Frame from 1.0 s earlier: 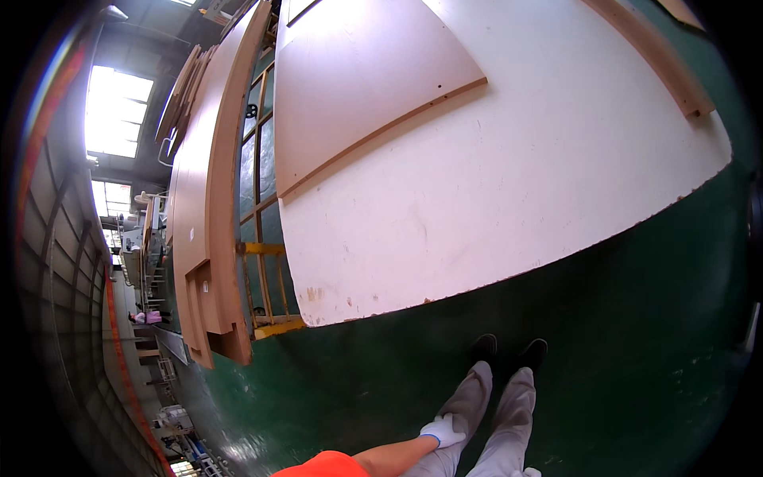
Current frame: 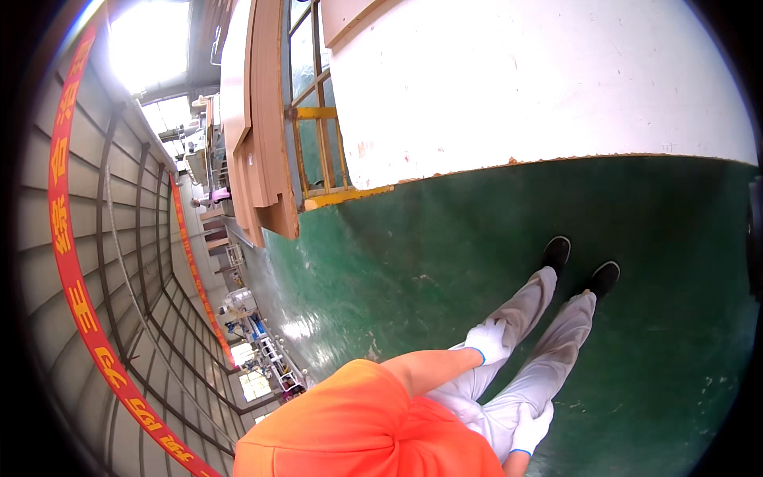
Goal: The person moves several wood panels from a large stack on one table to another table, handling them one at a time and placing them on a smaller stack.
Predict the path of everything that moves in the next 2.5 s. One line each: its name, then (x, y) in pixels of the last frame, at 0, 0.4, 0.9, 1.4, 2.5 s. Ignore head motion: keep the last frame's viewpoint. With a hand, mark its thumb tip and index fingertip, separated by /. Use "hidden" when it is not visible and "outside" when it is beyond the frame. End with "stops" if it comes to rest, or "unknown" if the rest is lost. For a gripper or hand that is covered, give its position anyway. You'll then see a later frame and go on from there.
left hand: (504, 344)/(501, 321) (506, 346)/(501, 320) (508, 341)/(501, 315) (508, 342)/(501, 316) (522, 351)/(515, 339)
right hand: (524, 407)/(550, 401) (523, 403)/(550, 400) (524, 398)/(549, 397) (523, 398)/(549, 397) (572, 398)/(590, 388)

